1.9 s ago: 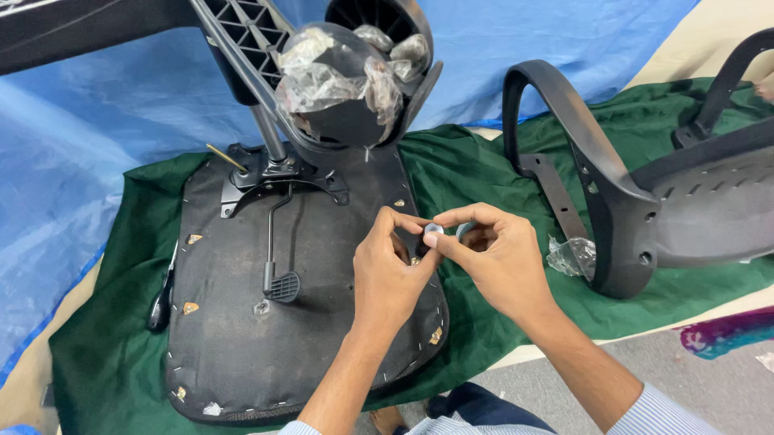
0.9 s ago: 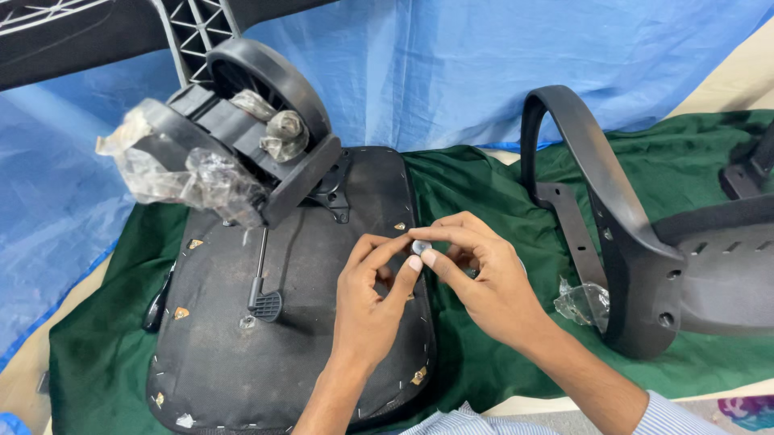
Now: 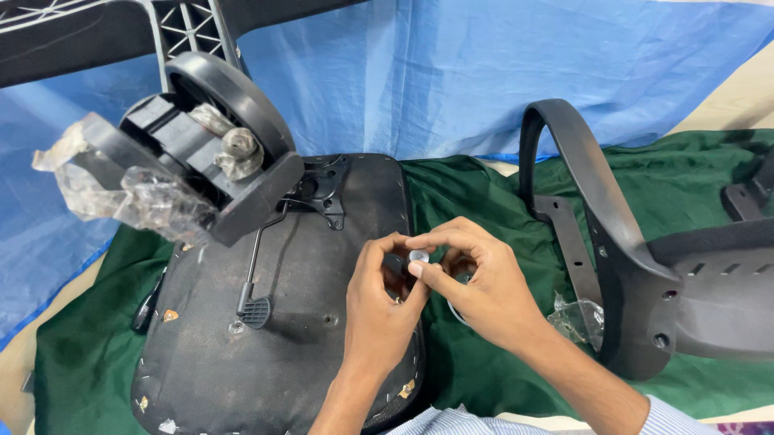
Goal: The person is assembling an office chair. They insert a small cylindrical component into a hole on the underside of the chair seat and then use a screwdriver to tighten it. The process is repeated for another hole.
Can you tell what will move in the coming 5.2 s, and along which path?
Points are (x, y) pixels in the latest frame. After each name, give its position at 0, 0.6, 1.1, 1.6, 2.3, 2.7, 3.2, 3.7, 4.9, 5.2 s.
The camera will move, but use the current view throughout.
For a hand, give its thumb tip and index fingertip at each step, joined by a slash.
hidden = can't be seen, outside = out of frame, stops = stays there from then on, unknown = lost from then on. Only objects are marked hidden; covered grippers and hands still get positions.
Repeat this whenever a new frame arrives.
left hand: (428, 268)/(408, 241) (430, 275)/(422, 250) (431, 275)/(404, 264) (429, 269)/(412, 247) (435, 279)/(419, 256) (426, 279)/(415, 246) (424, 284)/(407, 263) (424, 291)/(412, 268) (430, 280)/(415, 249) (419, 272)/(411, 238)
right hand: (416, 269)/(408, 245) (424, 267)/(420, 245) (415, 277)/(417, 253) (417, 270)/(405, 247) (417, 261)/(410, 243) (419, 259)/(421, 226) (415, 270)/(408, 251) (422, 271)/(415, 250) (418, 260)/(412, 242) (419, 260)/(413, 236)

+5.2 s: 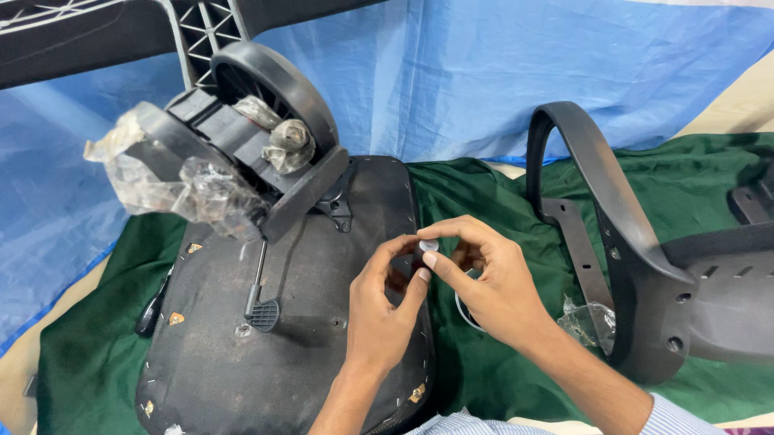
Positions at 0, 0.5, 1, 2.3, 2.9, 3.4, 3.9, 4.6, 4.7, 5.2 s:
left hand: (427, 272)/(418, 238) (435, 270)/(420, 247) (439, 266)/(409, 258) (441, 271)/(417, 254) (438, 271)/(408, 245) (433, 273)/(419, 246) (425, 275)/(413, 245) (430, 282)/(419, 248) (428, 284)/(421, 248) (418, 272)/(412, 255)
right hand: (427, 260)/(421, 236) (424, 258)/(415, 242) (425, 263)/(421, 238) (425, 254)/(418, 236) (422, 267)/(417, 246) (416, 269)/(411, 243) (423, 255)/(405, 236) (420, 266)/(418, 235) (422, 268)/(423, 231) (430, 253)/(421, 229)

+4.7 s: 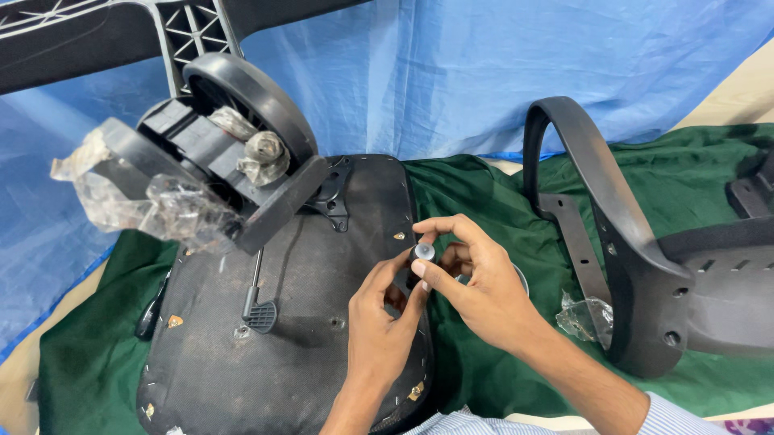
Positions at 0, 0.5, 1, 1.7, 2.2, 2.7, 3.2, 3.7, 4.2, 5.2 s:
left hand: (426, 286)/(418, 250) (416, 274)/(409, 257) (426, 281)/(409, 240) (426, 278)/(405, 257) (430, 280)/(412, 252) (420, 288)/(416, 256) (423, 302)/(413, 267) (403, 311)/(404, 296) (409, 310)/(404, 301) (413, 312)/(407, 303)
right hand: (419, 270)/(420, 232) (427, 255)/(418, 231) (422, 259)/(412, 238) (419, 276)/(410, 237) (410, 282)/(407, 257) (425, 266)/(417, 229) (423, 263)/(423, 240) (432, 264)/(429, 229) (424, 262)/(420, 240) (407, 260)/(405, 248)

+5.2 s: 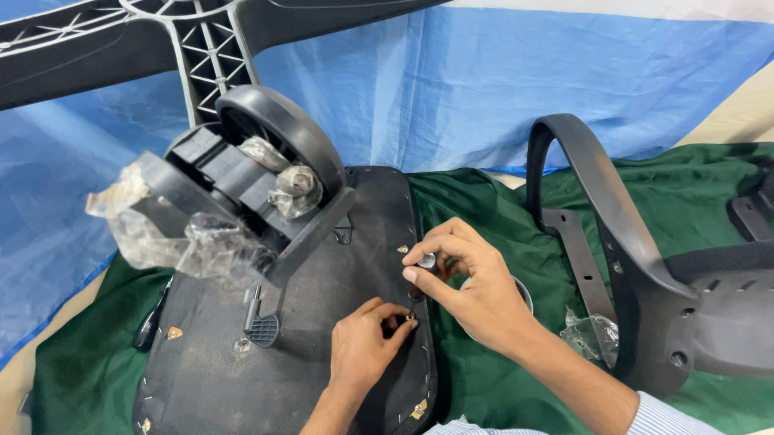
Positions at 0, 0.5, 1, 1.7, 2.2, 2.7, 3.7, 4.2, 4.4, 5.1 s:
left hand: (412, 324)/(406, 315) (411, 322)/(406, 312) (409, 281)/(409, 246) (426, 278)/(407, 260) (432, 279)/(403, 257) (417, 287)/(407, 251) (408, 290)/(400, 260) (418, 289)/(400, 272) (403, 286)/(399, 277) (394, 276)/(398, 267)
right hand: (409, 275)/(406, 263) (423, 276)/(408, 249) (430, 264)/(415, 237) (413, 269)/(404, 253) (412, 290)/(419, 252) (411, 288)/(410, 256) (413, 291)/(406, 259) (417, 290)/(421, 271) (419, 283)/(417, 263) (425, 277)/(417, 262)

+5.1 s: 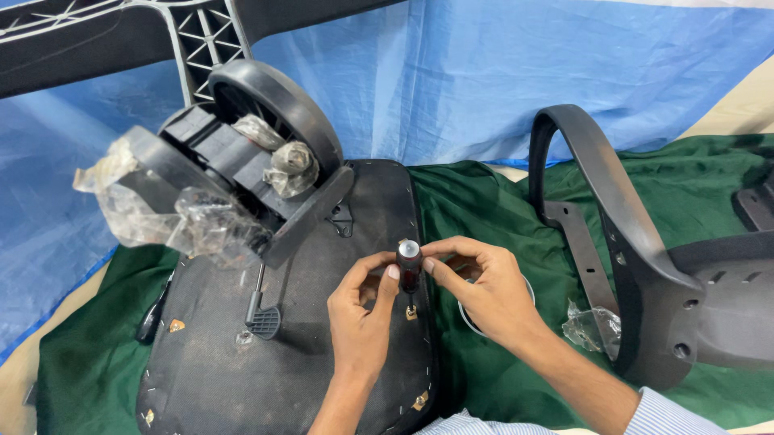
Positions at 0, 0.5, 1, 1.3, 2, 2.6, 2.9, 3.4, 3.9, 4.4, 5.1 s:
left hand: (397, 266)/(400, 258) (397, 269)/(407, 259) (399, 269)/(407, 262) (394, 268)/(404, 262) (396, 268)/(405, 258) (416, 280)/(407, 261) (407, 274)/(403, 262) (410, 276)/(403, 255) (416, 283)/(410, 258) (410, 289)/(404, 263) (398, 273)/(401, 263)
right hand: (427, 267)/(420, 253) (426, 272)/(415, 262) (430, 271)/(420, 261) (427, 269)/(418, 268) (427, 275)/(415, 256) (419, 277)/(416, 249) (423, 275)/(416, 247) (427, 278)/(423, 256) (430, 284)/(425, 261) (425, 286)/(419, 264) (428, 278)/(425, 271)

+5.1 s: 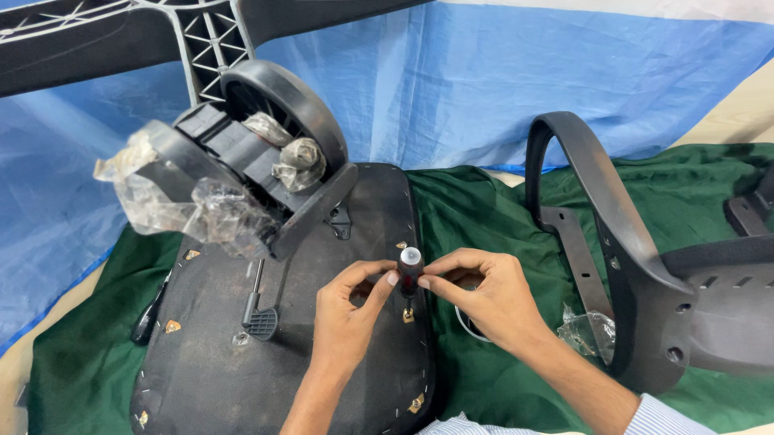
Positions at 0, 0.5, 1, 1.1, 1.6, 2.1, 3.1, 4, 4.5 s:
left hand: (397, 275)/(400, 266) (396, 276)/(397, 264) (405, 288)/(402, 262) (410, 290)/(407, 265) (416, 305)/(407, 280) (407, 320)/(414, 307) (418, 317)/(405, 310) (415, 319)/(408, 310) (419, 314)/(401, 313)
right hand: (426, 281)/(424, 274) (424, 284)/(424, 276) (418, 286)/(408, 255) (411, 296)/(407, 261) (414, 289)/(407, 242) (409, 287)/(402, 257) (412, 275)/(400, 240) (405, 277)/(402, 252) (421, 263)/(404, 228)

